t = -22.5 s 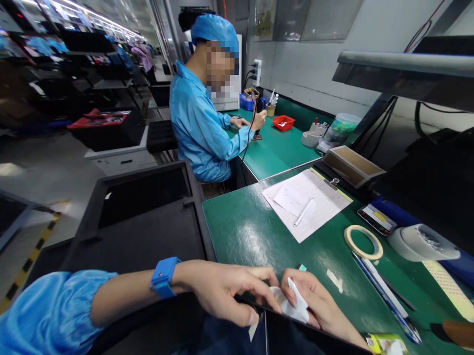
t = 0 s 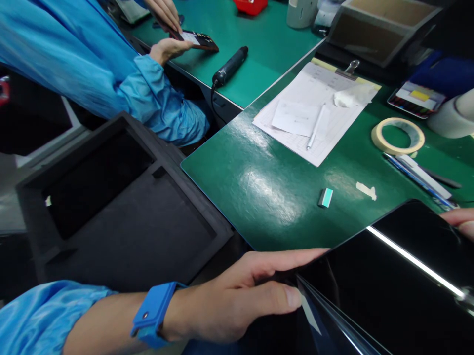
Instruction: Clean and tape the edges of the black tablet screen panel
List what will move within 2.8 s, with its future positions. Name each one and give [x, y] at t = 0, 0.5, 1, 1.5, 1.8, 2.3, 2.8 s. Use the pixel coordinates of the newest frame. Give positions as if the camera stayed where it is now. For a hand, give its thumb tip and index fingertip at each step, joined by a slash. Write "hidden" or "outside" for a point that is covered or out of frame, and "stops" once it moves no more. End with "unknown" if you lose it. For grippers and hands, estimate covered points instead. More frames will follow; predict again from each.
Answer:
black tablet screen panel: [393, 291] [393, 294] [350, 299] [328, 304] [320, 309] outside outside
clear protective film with tape tab: [337, 325] [377, 304] [346, 307] [346, 311] [384, 349] [406, 212] [393, 205]
left hand: [316, 297]/[339, 247] [315, 295]/[332, 249] [319, 308]/[338, 298] [323, 322]/[324, 325] [334, 331]/[343, 334] [342, 337]/[362, 320] [360, 348]/[372, 314]

